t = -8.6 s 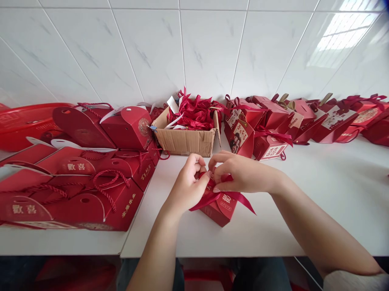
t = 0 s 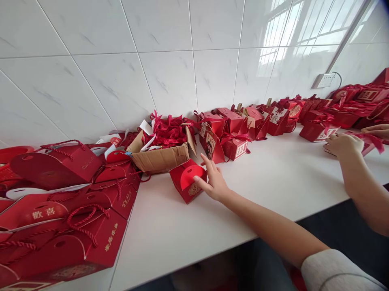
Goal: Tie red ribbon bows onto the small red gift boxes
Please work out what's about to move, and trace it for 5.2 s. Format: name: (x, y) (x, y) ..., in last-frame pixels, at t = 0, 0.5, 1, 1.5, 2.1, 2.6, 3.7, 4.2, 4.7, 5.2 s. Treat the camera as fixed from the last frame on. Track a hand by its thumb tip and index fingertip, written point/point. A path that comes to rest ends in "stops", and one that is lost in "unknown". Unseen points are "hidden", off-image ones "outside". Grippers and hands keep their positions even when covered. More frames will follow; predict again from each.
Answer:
small red gift box with gold emblem: (189, 181) (181, 183) stops
red satin ribbon: hidden hidden hidden (176, 129) (142, 145) (117, 209) (146, 170) (157, 184) (243, 183) (225, 181)
red satin ribbon: hidden hidden hidden (174, 149) (161, 160) (164, 181) (132, 214) stops
right hand: (193, 178)/(200, 155) (176, 143)/(177, 147) (165, 136)/(164, 142) (187, 112)/(170, 113) (162, 135)/(146, 136) (182, 135)/(179, 139) (168, 159)/(139, 138) (228, 103)/(223, 102) (221, 109)/(221, 106) (224, 102)/(221, 103)

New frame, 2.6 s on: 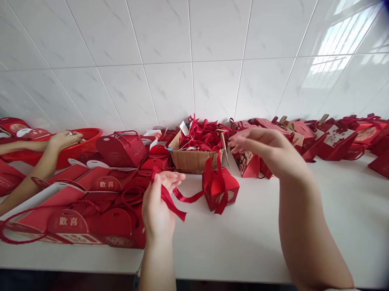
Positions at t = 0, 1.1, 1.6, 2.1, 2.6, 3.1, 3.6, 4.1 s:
red satin ribbon: (167, 196) (203, 168) (215, 185) (293, 208) (281, 201) (269, 223) (254, 226) (255, 234)
red satin ribbon: (210, 182) (180, 205) stops
left hand: (160, 173)/(175, 176) (198, 186)/(204, 201) (161, 242)/(166, 261) unknown
right hand: (237, 141)/(231, 144) (227, 162)/(206, 138) (295, 113)/(288, 112) (279, 119)/(278, 116) (286, 112)/(281, 113) (272, 127)/(268, 147) (232, 182)/(240, 199) (232, 183)/(240, 202)

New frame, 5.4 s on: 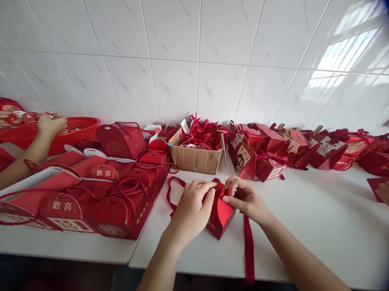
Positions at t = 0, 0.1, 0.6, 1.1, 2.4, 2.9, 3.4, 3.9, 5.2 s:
red satin ribbon: (248, 234) (248, 235) (248, 239) (246, 233) (222, 189) (228, 184) (232, 188) hidden (220, 190)
left hand: (213, 189)/(218, 185) (212, 191)/(219, 184) (212, 198)/(223, 195) (215, 202)/(223, 208) (168, 173)/(167, 169) (195, 186)/(199, 185) (207, 189)/(206, 182) (195, 179)/(196, 176) (150, 168)/(154, 167)
right hand: (224, 198)/(233, 199) (222, 200)/(232, 200) (225, 200)/(232, 198) (225, 202)/(228, 195) (227, 175)/(223, 186) (215, 170)/(224, 193) (242, 147)/(245, 159) unknown

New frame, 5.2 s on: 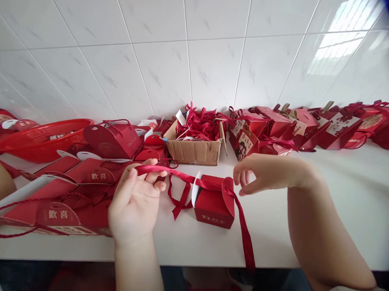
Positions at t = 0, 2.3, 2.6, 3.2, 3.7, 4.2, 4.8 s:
small red gift box with gold emblem: (215, 203) (215, 203) (215, 203) (215, 203) (215, 203) (228, 190) (227, 188)
red satin ribbon: (219, 186) (206, 183) (214, 180) (249, 167) (243, 172) (238, 169) (232, 167)
left hand: (137, 170)/(142, 168) (81, 192)/(77, 206) (91, 159)/(85, 161) (203, 99)/(203, 95) (218, 105)/(220, 91) (222, 99)/(221, 87) (217, 107)/(214, 86)

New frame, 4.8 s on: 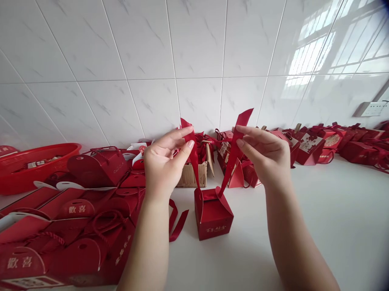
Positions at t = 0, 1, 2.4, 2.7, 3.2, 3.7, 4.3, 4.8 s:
red satin ribbon: (210, 197) (212, 196) (213, 198) (214, 198) (214, 196) (213, 196) (215, 164) (215, 157)
left hand: (195, 144)/(191, 128) (200, 146)/(200, 130) (202, 146)/(197, 126) (202, 145)/(198, 126) (201, 144)/(202, 132) (203, 144)/(203, 133) (220, 155)/(211, 151) (219, 155)/(211, 150)
right hand: (239, 143)/(238, 128) (239, 145)/(237, 128) (242, 143)/(239, 130) (242, 143)/(239, 130) (243, 143)/(240, 129) (240, 143)/(238, 129) (217, 155)/(216, 156) (216, 154)/(225, 166)

